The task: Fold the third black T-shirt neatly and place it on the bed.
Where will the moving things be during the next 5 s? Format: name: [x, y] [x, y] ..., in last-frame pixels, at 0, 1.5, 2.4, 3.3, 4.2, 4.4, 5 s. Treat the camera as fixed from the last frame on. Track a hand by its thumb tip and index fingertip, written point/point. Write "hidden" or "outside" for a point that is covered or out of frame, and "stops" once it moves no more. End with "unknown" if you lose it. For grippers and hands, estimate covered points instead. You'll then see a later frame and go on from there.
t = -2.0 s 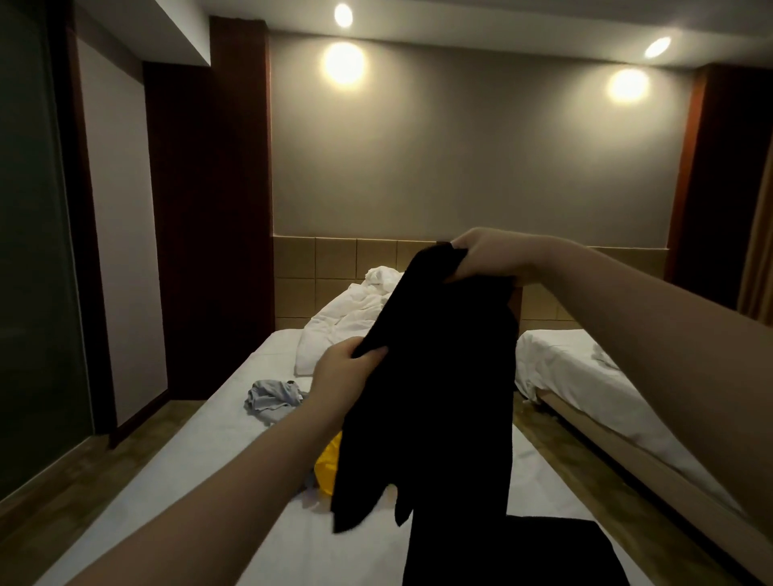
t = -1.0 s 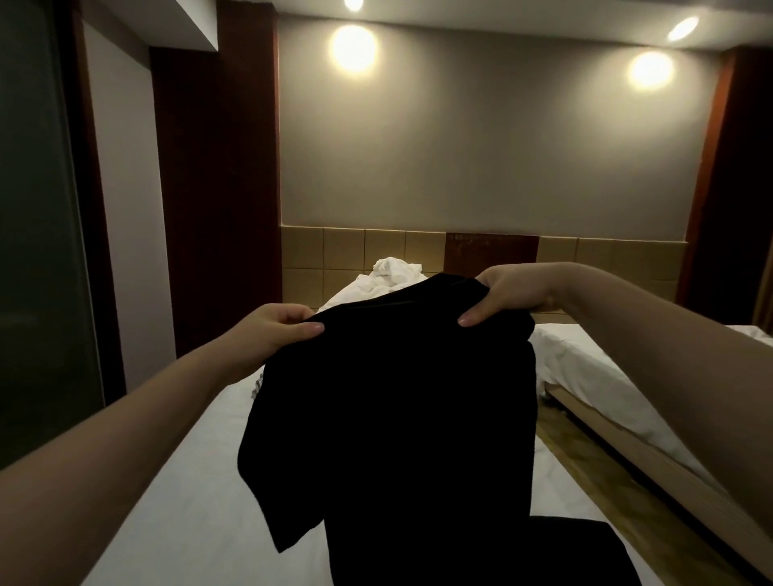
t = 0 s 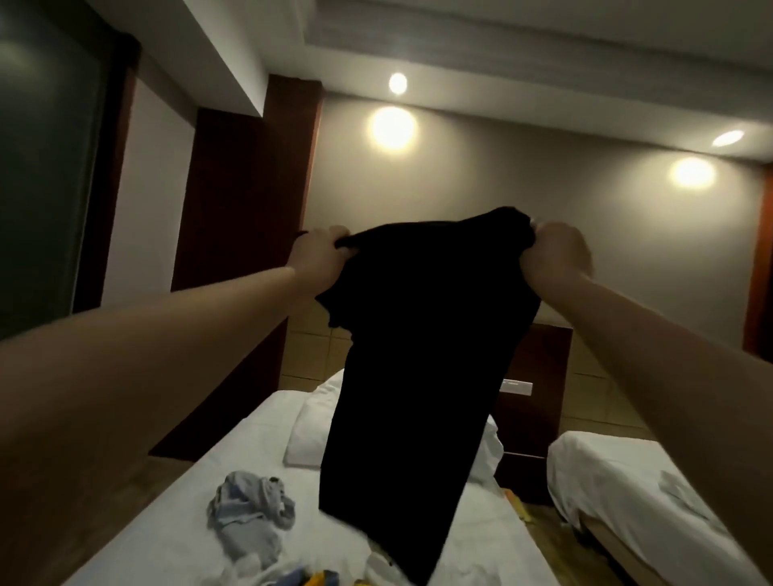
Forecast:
black T-shirt: [417, 369] outside outside outside outside hidden hidden

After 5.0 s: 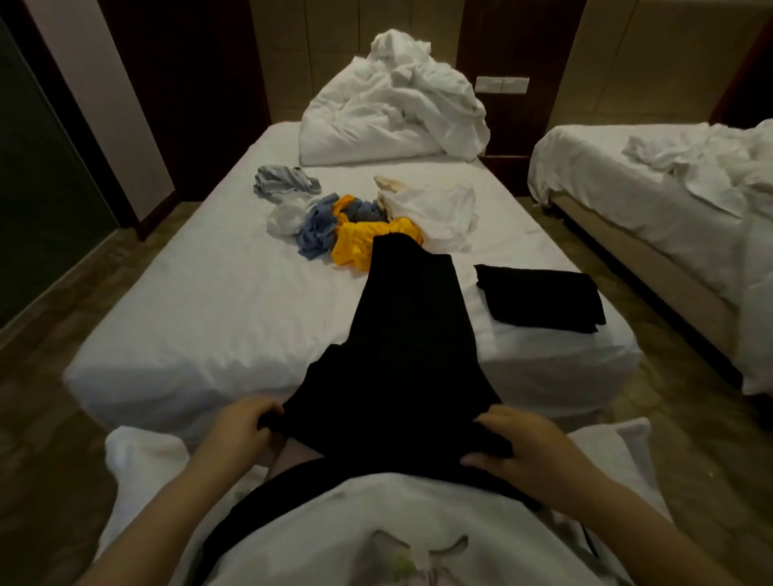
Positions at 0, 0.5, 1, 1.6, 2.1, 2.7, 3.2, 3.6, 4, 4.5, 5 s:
black T-shirt: [408, 362] [406, 375] [399, 366] [421, 392] [411, 378] [416, 383] [421, 371] [437, 365] [431, 278] [410, 322] [412, 326]
left hand: [269, 427]/[282, 420] [261, 420]/[274, 414] [251, 416]/[270, 408] [393, 450]/[402, 414] [385, 409]/[383, 384] [325, 446]/[377, 423] [375, 424]/[373, 420] [362, 420]/[386, 409] [382, 254]/[403, 255] [378, 276]/[391, 287] [381, 294]/[387, 306]
right hand: [456, 457]/[457, 443] [485, 505]/[466, 486] [323, 453]/[337, 401] [477, 407]/[460, 411] [415, 379]/[416, 349] outside/[491, 491] [526, 409]/[534, 418] [568, 380]/[533, 366] [484, 233]/[485, 213] [442, 287]/[447, 284] [443, 301]/[442, 304]

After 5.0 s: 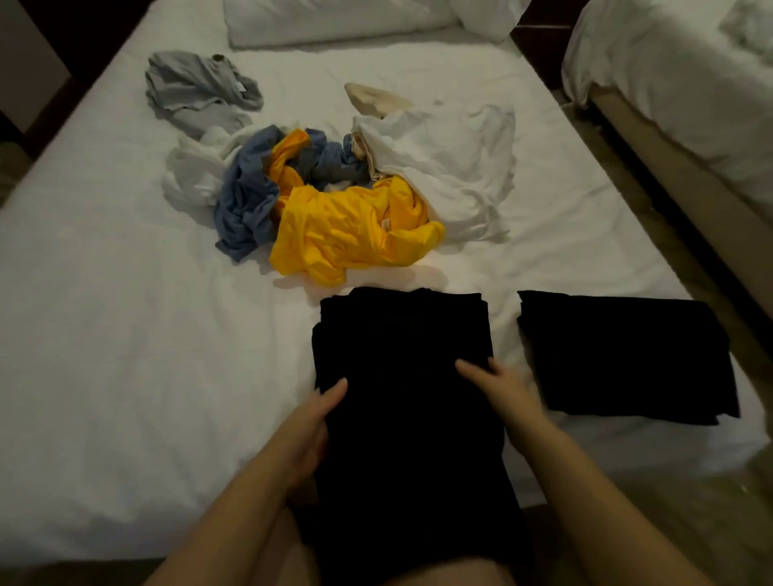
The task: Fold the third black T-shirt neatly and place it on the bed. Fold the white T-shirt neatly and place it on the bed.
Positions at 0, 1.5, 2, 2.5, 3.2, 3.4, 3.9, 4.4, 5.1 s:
black T-shirt: [411, 423] [431, 546] [419, 541] [430, 521] [398, 383] [397, 381] [404, 385] [491, 373] [623, 354]
left hand: [354, 381]/[366, 377] outside outside [299, 578]/[308, 540] [324, 323]/[311, 306] [321, 320]/[292, 306] [358, 365]/[318, 331] [408, 325]/[400, 284] [594, 334]/[565, 292]
right hand: [463, 365]/[460, 359] outside/[586, 561] outside outside/[573, 520] [464, 327]/[489, 299] [452, 331]/[487, 298] [441, 362]/[486, 331] [561, 336]/[569, 309] [674, 332]/[674, 314]

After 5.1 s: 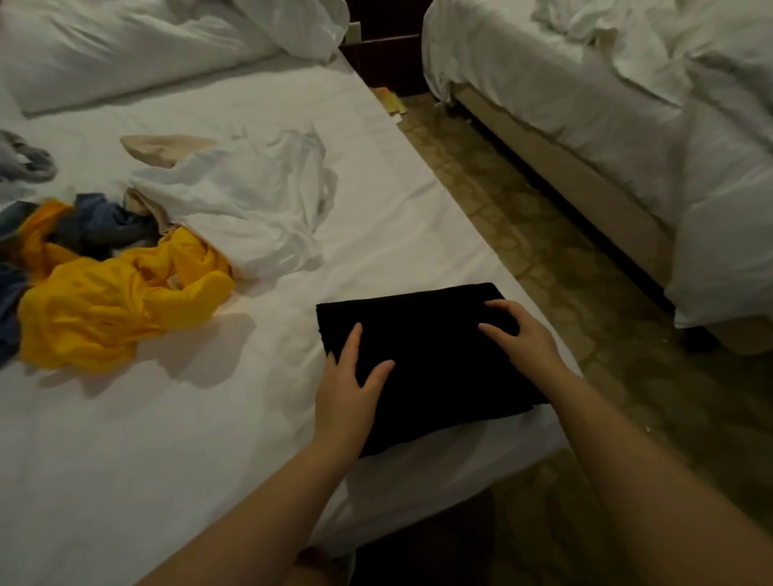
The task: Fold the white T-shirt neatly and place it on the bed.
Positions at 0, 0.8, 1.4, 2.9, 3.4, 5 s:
white T-shirt: [248, 199] [248, 199] [245, 196] outside hidden hidden
left hand: [385, 353]/[356, 314] [84, 329]/[69, 306] [123, 295]/[124, 262] unknown
right hand: [480, 324]/[482, 304] [161, 283]/[173, 284] [234, 243]/[245, 247] unknown

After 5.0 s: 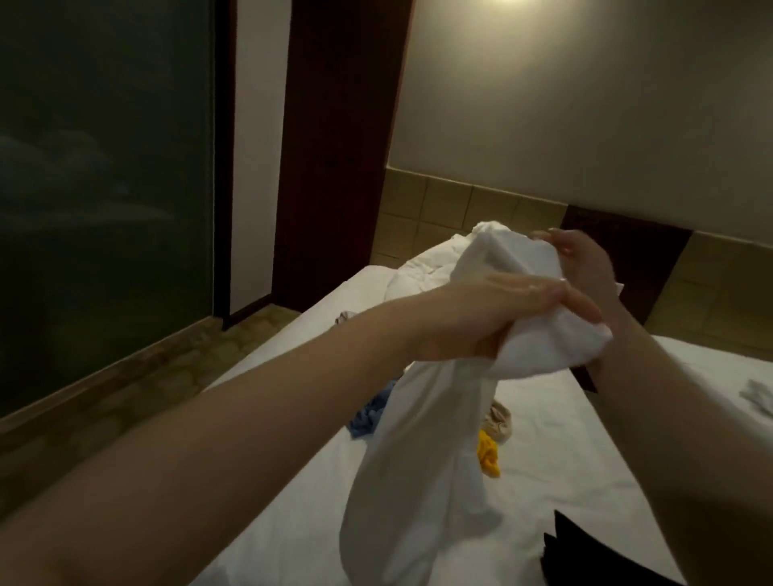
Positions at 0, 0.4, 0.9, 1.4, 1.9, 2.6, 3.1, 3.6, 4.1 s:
white T-shirt: [435, 417] [446, 438] [384, 439] [402, 426] [414, 479] [403, 490] [391, 493] [408, 500] [402, 508]
left hand: [551, 281]/[579, 309] [454, 274]/[460, 320] [432, 315]/[475, 337] [376, 255]/[408, 246] [366, 364]/[374, 357] [331, 344]/[332, 343] [330, 334]/[339, 344] [345, 310]/[345, 320] [347, 354]/[339, 368]
right hand: [541, 210]/[537, 243] [468, 294]/[494, 287] [427, 368]/[421, 341] [486, 387]/[485, 383] [524, 366]/[520, 362] [535, 380]/[531, 379] [543, 358]/[542, 361] [539, 393]/[531, 409] [537, 385]/[537, 408]

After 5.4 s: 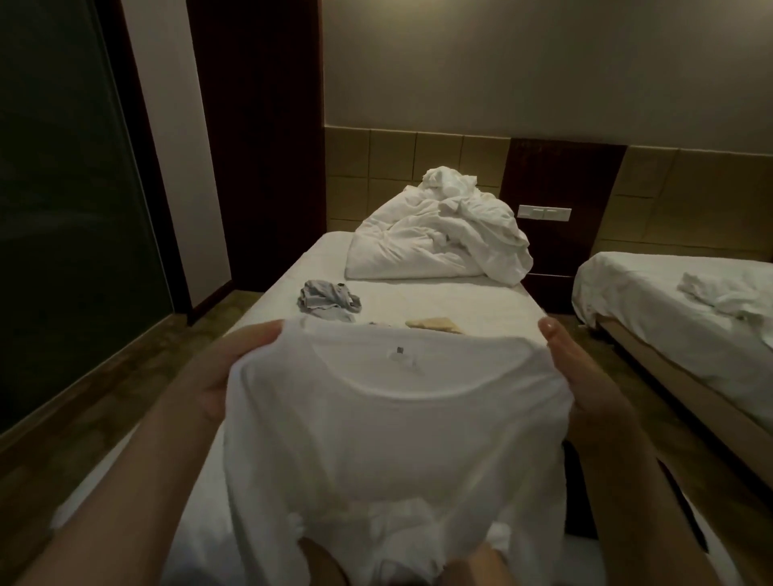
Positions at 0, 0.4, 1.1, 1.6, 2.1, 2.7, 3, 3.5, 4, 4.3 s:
white T-shirt: [396, 447] [402, 464] [412, 463] [403, 476] [395, 483] [393, 482] [393, 496] [417, 372] [445, 231] [462, 275]
left hand: [295, 328]/[304, 337] [346, 357]/[370, 369] [407, 370]/[421, 380] [400, 371]/[411, 391] [397, 375]/[407, 393] [397, 378]/[414, 399] [405, 382]/[407, 389] [413, 282]/[417, 287] [427, 119]/[433, 151] [407, 173]/[413, 148]
right hand: [523, 326]/[506, 322] [521, 368]/[485, 362] [432, 371]/[438, 381] [401, 395]/[407, 371] [406, 376]/[410, 367] [417, 370]/[412, 371] [413, 378]/[410, 379] [426, 213]/[424, 210] outside [507, 60]/[499, 62]

